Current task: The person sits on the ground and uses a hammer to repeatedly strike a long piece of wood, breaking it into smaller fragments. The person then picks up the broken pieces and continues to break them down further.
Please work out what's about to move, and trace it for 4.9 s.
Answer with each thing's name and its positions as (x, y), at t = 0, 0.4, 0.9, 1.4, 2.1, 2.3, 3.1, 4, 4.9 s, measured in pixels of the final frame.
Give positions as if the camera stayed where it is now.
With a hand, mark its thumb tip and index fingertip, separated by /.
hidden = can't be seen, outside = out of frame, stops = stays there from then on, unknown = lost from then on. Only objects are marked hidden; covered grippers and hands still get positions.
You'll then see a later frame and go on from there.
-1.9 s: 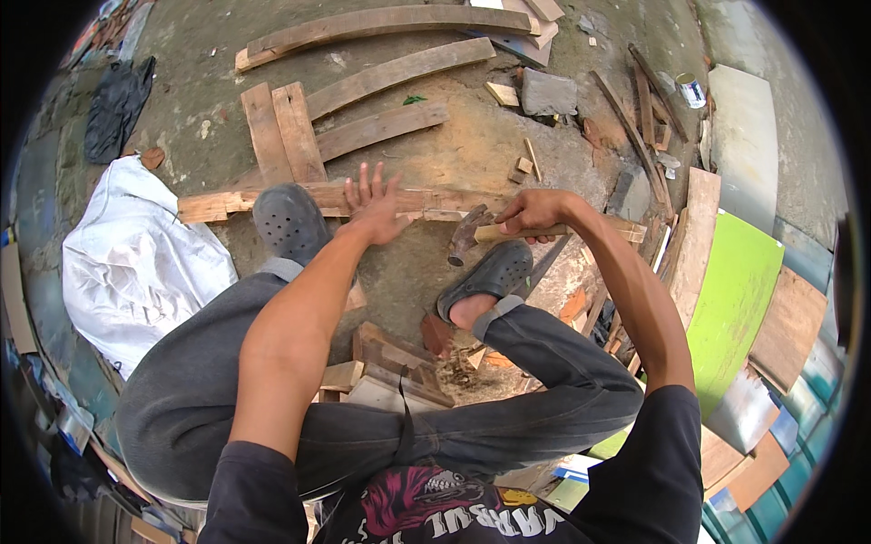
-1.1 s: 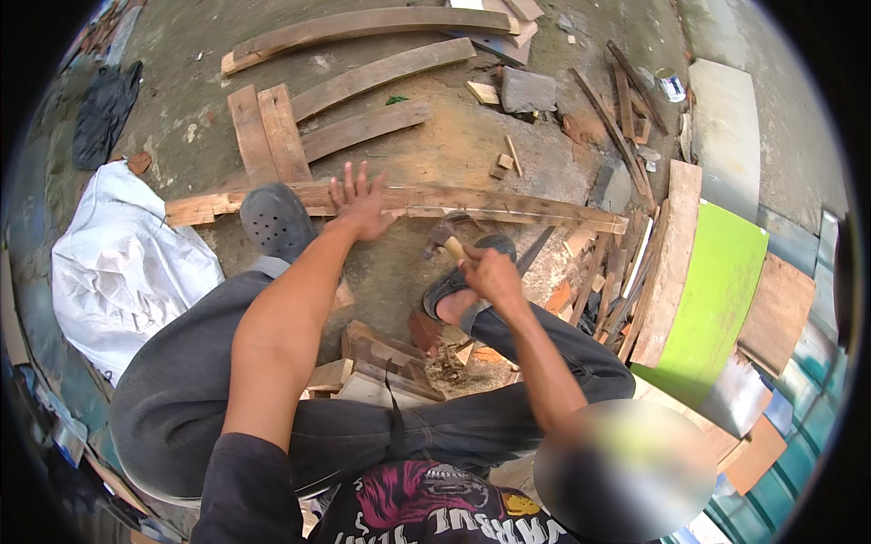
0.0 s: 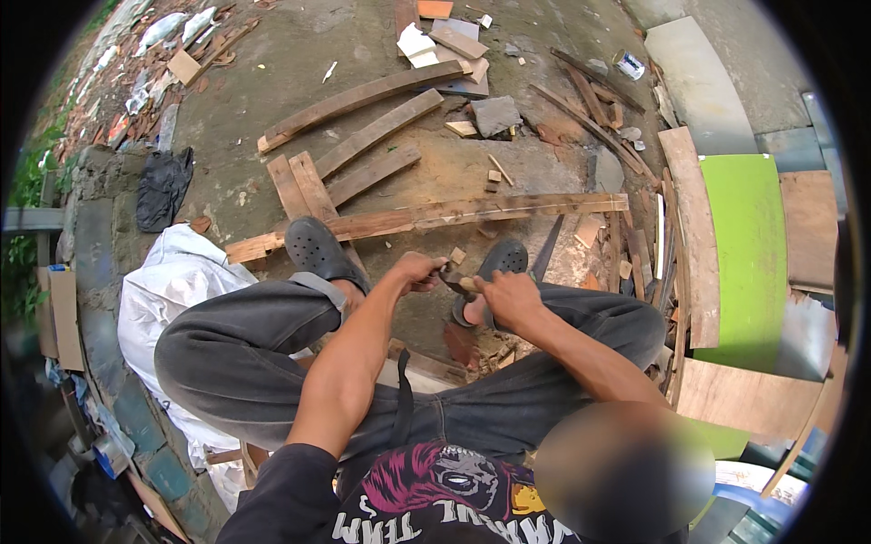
claw hammer with wooden handle: (464, 283) (476, 299) (452, 288) (470, 291) (468, 304) (475, 303) (476, 299) (476, 295) (468, 283)
long wooden plank with white paint streak: (422, 215) (422, 215) (433, 213) (424, 218) (460, 212) (473, 211) (478, 210) (484, 207) (476, 204)
left hand: (445, 254)/(438, 273) (435, 274)/(425, 294) (422, 213)/(409, 207) (361, 239)/(347, 208) (441, 252)/(453, 219) (469, 232)/(487, 206) (478, 222)/(483, 215) (474, 213)/(476, 206) (446, 223)/(455, 192)
right hand: (494, 296)/(477, 276) (497, 314)/(497, 312) (473, 309)/(470, 305) (489, 311)/(487, 307) (482, 335)/(478, 329) (485, 333)/(483, 327) (487, 336)/(482, 327) (487, 335)/(480, 326) (477, 332)/(470, 319)

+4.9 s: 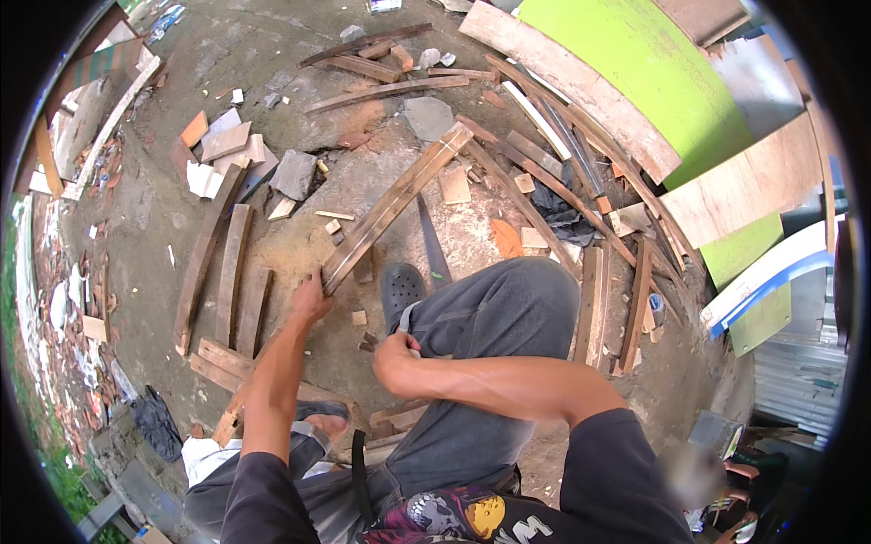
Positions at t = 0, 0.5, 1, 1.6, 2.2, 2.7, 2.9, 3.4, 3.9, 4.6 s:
claw hammer with wooden handle: (373, 344) (372, 343) (386, 342) (397, 352) (428, 347) (398, 349) (393, 359) (359, 335) (362, 283) (367, 313)
long wooden plank with white paint streak: (336, 267) (278, 334) (276, 369) (300, 326) (283, 330) (266, 366) stops
left hand: (330, 300)/(317, 268) (258, 373)/(245, 345) (298, 356)/(285, 325) (317, 331)/(317, 299) (290, 327)/(288, 305) (309, 355)/(273, 324) (320, 351)/(273, 324) (321, 347)/(278, 327) (324, 350)/(280, 330) (322, 356)/(280, 335)
right hand: (411, 378)/(400, 369) (408, 363)/(402, 355) (413, 357)/(409, 352) (416, 374)/(417, 366) (443, 365)/(445, 351) (419, 362)/(416, 350) (406, 368)/(411, 354) (370, 318)/(375, 315) (385, 248)/(388, 256) (391, 305)/(390, 292)

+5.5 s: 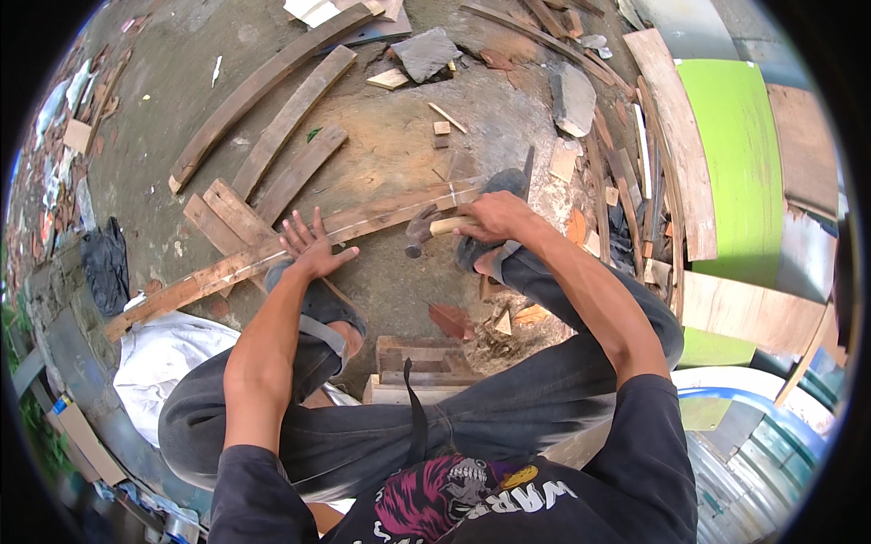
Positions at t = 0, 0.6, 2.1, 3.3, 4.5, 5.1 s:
claw hammer with wooden handle: (438, 227) (447, 208) (508, 305) (502, 318) (493, 317) (463, 254)
left hand: (360, 254)/(313, 211) (360, 255)/(316, 210) (454, 207)/(446, 205) (475, 148)/(465, 142) (387, 195)/(376, 193) (347, 230)/(301, 207)
right hand: (460, 232)/(469, 219) (469, 209)/(478, 198) (552, 326)/(549, 304) (525, 327)/(524, 319) (526, 336)/(525, 325) (490, 261)/(488, 249)

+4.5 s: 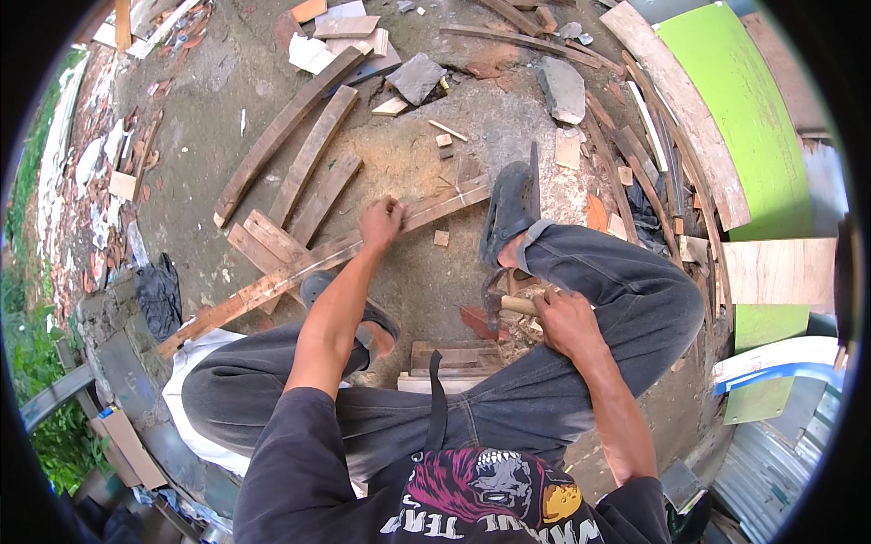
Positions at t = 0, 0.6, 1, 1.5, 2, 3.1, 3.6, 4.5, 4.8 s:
claw hammer with wooden handle: (513, 303) (477, 247) (436, 212) (431, 205) (414, 208) (397, 213) (412, 209) (422, 209) (407, 187)
left hand: (407, 208)/(399, 208) (376, 242)/(334, 228) (387, 246)/(334, 228) (386, 243)/(338, 226) (382, 247)/(340, 227) (382, 248)/(339, 228) unknown
right hand: (548, 318)/(546, 308) (501, 248)/(499, 238) (445, 206)/(448, 199) (418, 187)/(428, 186) (389, 193)/(407, 198) (377, 201)/(393, 205) (406, 175)/(413, 187) (427, 149)/(429, 160) (425, 152)/(429, 166)

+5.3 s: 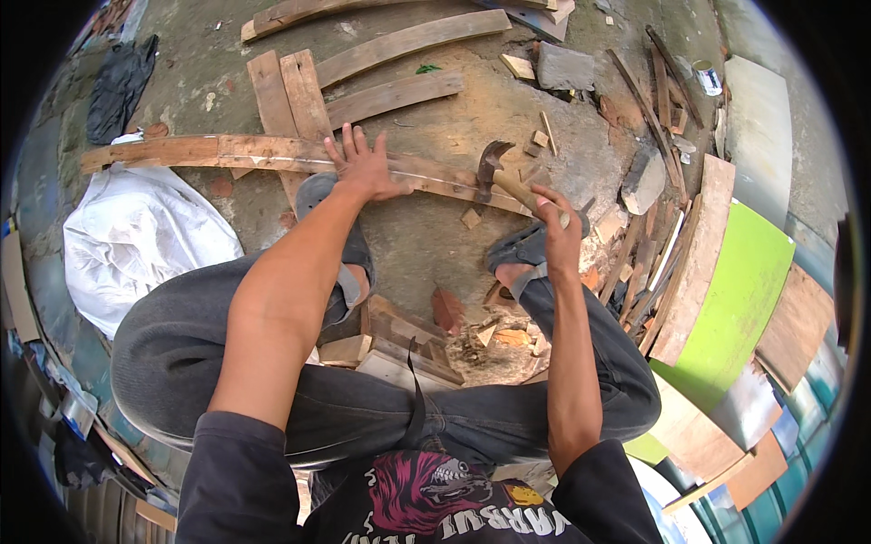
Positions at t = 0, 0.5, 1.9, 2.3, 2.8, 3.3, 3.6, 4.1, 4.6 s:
claw hammer with wooden handle: (510, 185) (447, 206) (445, 212) (456, 215) (521, 275) (560, 331) (541, 318) (538, 315) (521, 298)
left hand: (410, 192)/(378, 134) (398, 190)/(381, 131) (350, 160)/(301, 122) (350, 159)/(302, 123) (456, 202)/(442, 194) (516, 260)/(508, 273) (523, 208)/(518, 222) (438, 165)/(425, 161) (427, 157)/(418, 149)
right hand: (543, 199)/(533, 192) (443, 211)/(453, 218) (449, 250)/(457, 246) (480, 246)/(482, 249) (580, 274)/(575, 289) (606, 334)/(595, 348) (556, 313)/(549, 327) (543, 321)/(542, 328) (540, 300)/(536, 315)

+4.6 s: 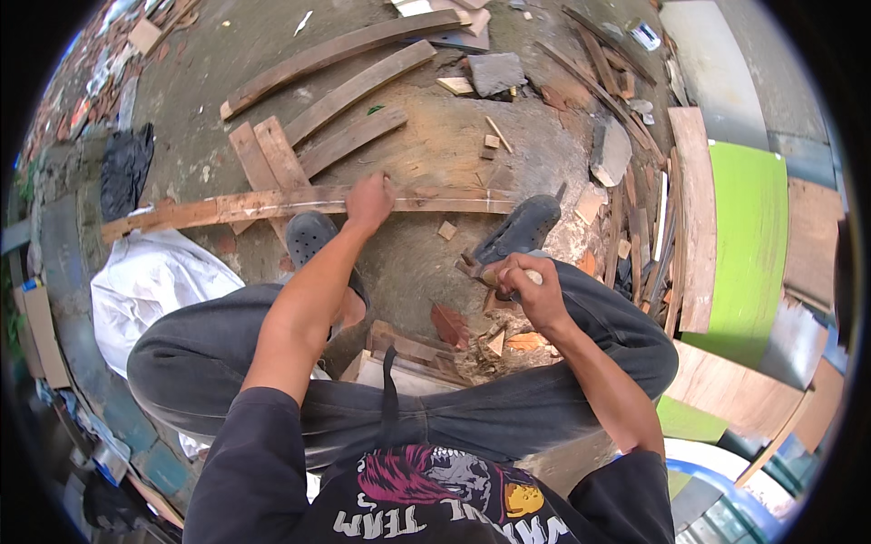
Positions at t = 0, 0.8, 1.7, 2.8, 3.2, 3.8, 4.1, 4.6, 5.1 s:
claw hammer with wooden handle: (486, 273) (411, 193) (411, 171) (354, 175) (427, 188) (423, 188) (447, 201) (451, 211) (445, 220)
left hand: (392, 184)/(384, 180) (346, 204)/(318, 175) stops
right hand: (504, 270)/(507, 287) (395, 141)/(401, 162) (420, 136)/(424, 158) (392, 150)/(394, 173) (451, 176)/(449, 182) (439, 189)/(443, 178) (454, 215)/(454, 210) (447, 236)/(458, 233) (428, 224)/(434, 232)

